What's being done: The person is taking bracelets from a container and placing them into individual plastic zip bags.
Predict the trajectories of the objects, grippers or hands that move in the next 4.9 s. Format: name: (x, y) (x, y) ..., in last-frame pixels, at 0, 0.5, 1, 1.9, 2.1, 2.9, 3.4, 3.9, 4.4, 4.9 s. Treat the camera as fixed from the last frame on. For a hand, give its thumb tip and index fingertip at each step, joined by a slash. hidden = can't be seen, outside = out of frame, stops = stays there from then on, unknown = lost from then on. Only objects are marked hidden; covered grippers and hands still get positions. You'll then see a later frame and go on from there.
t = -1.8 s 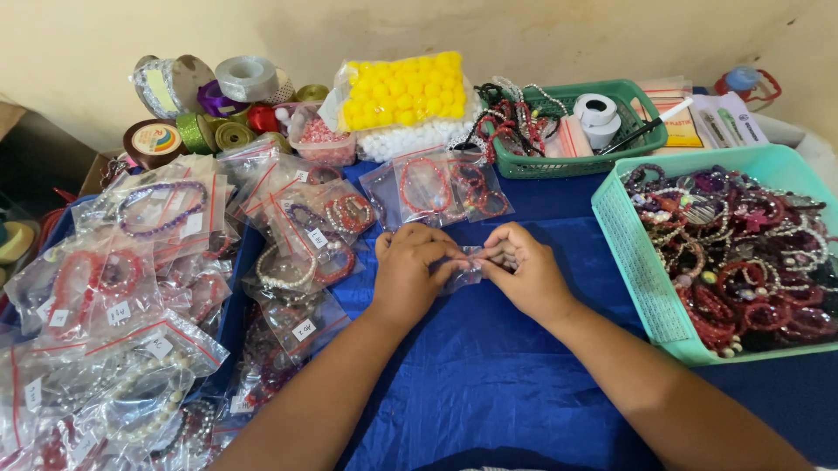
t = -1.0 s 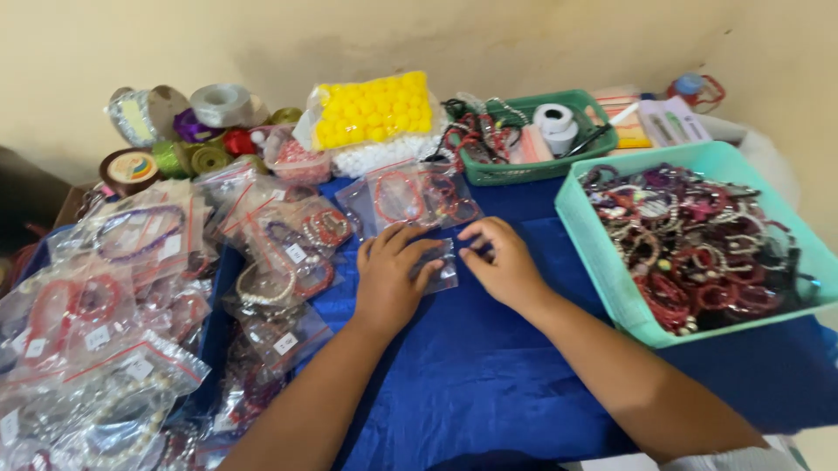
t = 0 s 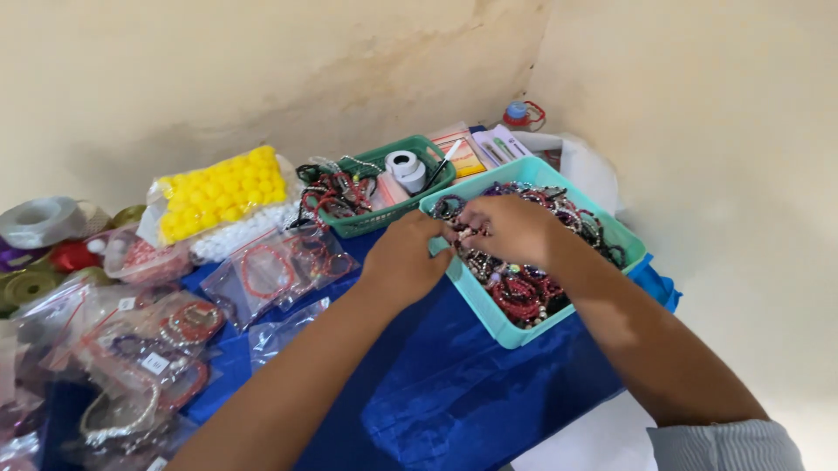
red beaded bracelet: hidden (522, 236) (525, 243) (493, 229) (466, 229) (322, 305) (317, 323) (311, 311) (314, 301) (310, 295)
left hand: (450, 255)/(450, 239) (514, 249)/(511, 240) (519, 256)/(510, 249) (487, 233)/(477, 227) (462, 236)/(455, 231) (313, 302)/(307, 300) (315, 319)/(303, 304) (305, 306)/(303, 301) (303, 303)/(301, 294) (298, 301)/(301, 292)
right hand: (467, 244)/(466, 223) (536, 239)/(528, 231) (538, 242)/(534, 242) (502, 234)/(506, 224) (477, 236)/(481, 226) (335, 292)/(330, 282) (332, 284)/(325, 282) (323, 309)/(328, 293) (329, 295)/(324, 288) (333, 294)/(327, 278)

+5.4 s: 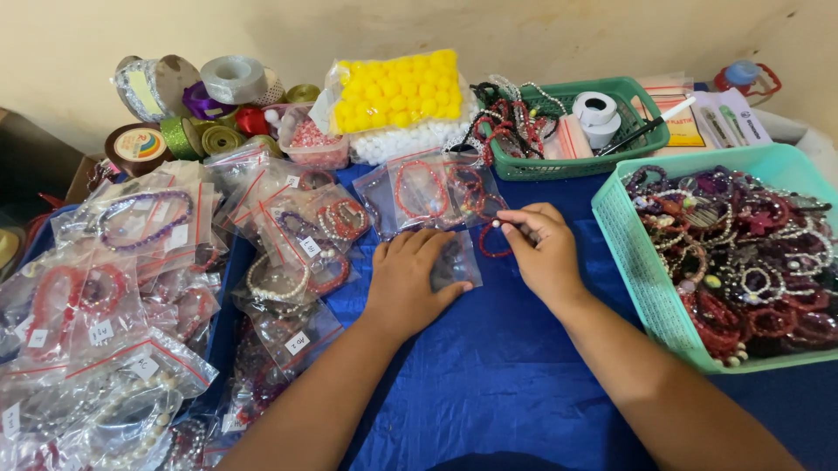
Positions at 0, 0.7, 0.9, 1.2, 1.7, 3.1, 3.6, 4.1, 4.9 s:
clear plastic zip bag: (450, 262) (453, 271) (452, 271) (455, 271) (456, 266) (450, 263) (449, 263) (450, 261) (469, 286)
red beaded bracelet: (498, 239) (498, 259) (498, 259) (498, 259) (498, 259) (477, 249) (467, 259) (461, 256) (465, 265)
left hand: (470, 290)/(451, 234) (446, 259)/(448, 236) (445, 255)/(449, 242) (448, 253)/(451, 244) (476, 298)/(457, 233) (473, 293)/(451, 232) (475, 293)/(455, 231) (477, 291)/(454, 226) (452, 253)/(454, 251)
right hand: (504, 227)/(499, 215) (473, 257)/(478, 243) (470, 263)/(474, 253) (474, 260)/(467, 251) (479, 256)/(475, 247) (491, 238)/(497, 235) (480, 251)/(483, 248) (472, 263)/(464, 243) (488, 243)/(484, 218)

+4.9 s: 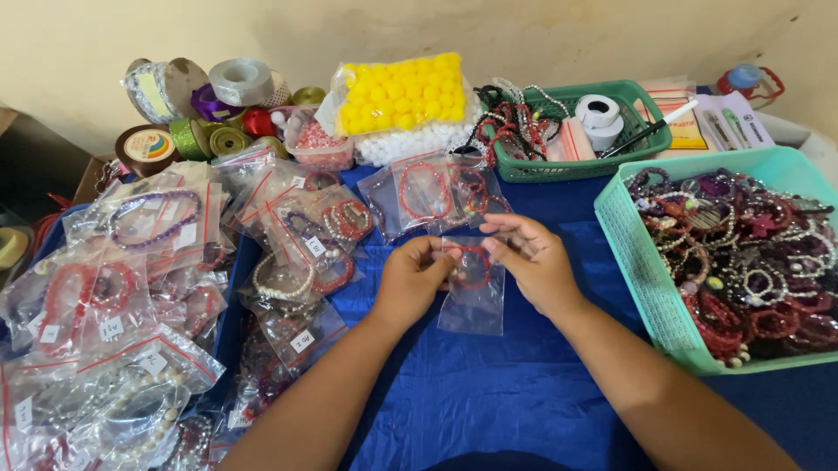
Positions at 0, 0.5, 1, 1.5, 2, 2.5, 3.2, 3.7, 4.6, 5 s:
clear plastic zip bag: (473, 287) (480, 268) (486, 250) (482, 253) (471, 260) (464, 263) (464, 290) (465, 293) (473, 289) (479, 295)
red beaded bracelet: (469, 266) (480, 269) (486, 255) (482, 263) (474, 274) (466, 288) (462, 312) (461, 313) (472, 309) (479, 314)
right hand: (491, 244)/(488, 219) (495, 239)/(496, 214) (497, 235)/(510, 202) (494, 239)/(505, 206) (485, 249)/(495, 208) (480, 257)/(487, 214) (482, 255)/(477, 252) (478, 257)/(471, 252) (481, 256)/(476, 250) (473, 259)/(467, 256)

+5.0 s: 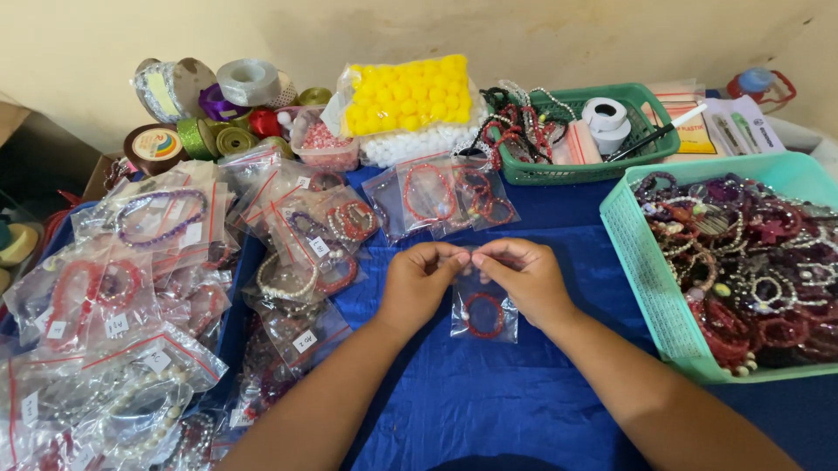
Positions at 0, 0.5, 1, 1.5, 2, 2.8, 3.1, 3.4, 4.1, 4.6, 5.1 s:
clear plastic zip bag: (483, 296) (477, 291) (474, 290) (474, 292) (469, 292) (480, 284) (483, 291) (479, 282) (485, 241) (450, 200) (449, 199)
red beaded bracelet: (483, 315) (475, 312) (472, 311) (473, 314) (464, 314) (478, 305) (481, 312) (478, 303) (481, 261) (449, 218) (447, 204)
left hand: (463, 257)/(467, 256) (456, 254)/(458, 253) (463, 260)/(466, 255) (466, 261)/(468, 259) (467, 261)/(470, 257) (461, 254)/(464, 253) (465, 260)/(470, 257) (454, 250)/(461, 248) (470, 266)/(453, 218) (438, 231)/(413, 193) (433, 222)/(434, 197)
right hand: (478, 260)/(472, 257) (483, 258)/(480, 253) (481, 260)/(475, 253) (481, 261)/(477, 256) (483, 259)/(477, 255) (490, 254)/(487, 248) (480, 260)/(477, 258) (491, 251)/(488, 245) (519, 216)/(506, 213) (478, 225)/(485, 219) (472, 204)/(468, 193)

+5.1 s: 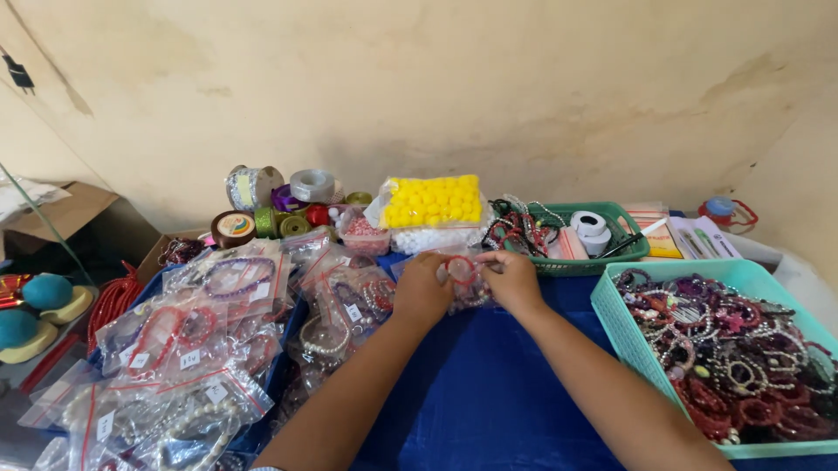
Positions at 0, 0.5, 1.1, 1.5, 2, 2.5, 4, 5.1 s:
clear plastic zip bag: hidden hidden hidden hidden hidden hidden (555, 234) (483, 307)
left hand: (450, 278)/(451, 259) (450, 276)/(448, 260) (463, 259)/(461, 244) (516, 243)/(515, 235) (552, 228)/(557, 225) (563, 253)/(573, 232) (542, 233)/(547, 228) (473, 307)/(473, 303)
right hand: (480, 269)/(477, 260) (478, 267)/(476, 260) (484, 256)/(487, 251) (543, 241)/(546, 238) (573, 235)/(577, 235) (567, 240)/(575, 247) (565, 230)/(565, 225) (490, 312)/(489, 307)

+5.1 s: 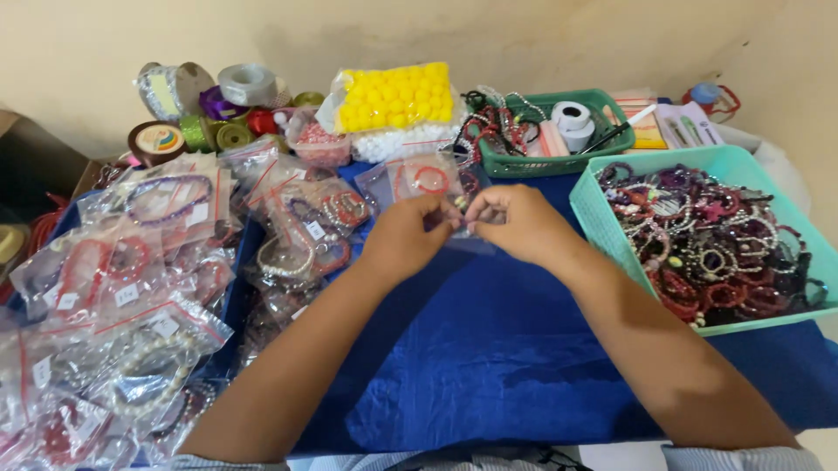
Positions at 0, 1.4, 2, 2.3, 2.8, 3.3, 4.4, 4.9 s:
clear plastic zip bag: (463, 225) (452, 244) (453, 237) (453, 237) (452, 240) (450, 238) (448, 252) (449, 247)
left hand: (453, 225)/(453, 221) (459, 251)/(449, 243) (455, 247)/(450, 247) (456, 250)/(453, 246) (456, 254)/(449, 250) (457, 248)/(453, 244) (452, 252)/(451, 234) (451, 244)/(455, 245)
right hand: (471, 230)/(471, 224) (469, 242)/(467, 240) (462, 252)/(465, 247) (464, 250)/(459, 241) (465, 250)/(460, 242) (466, 247)/(467, 235) (468, 251)/(465, 243) (467, 252)/(465, 245)

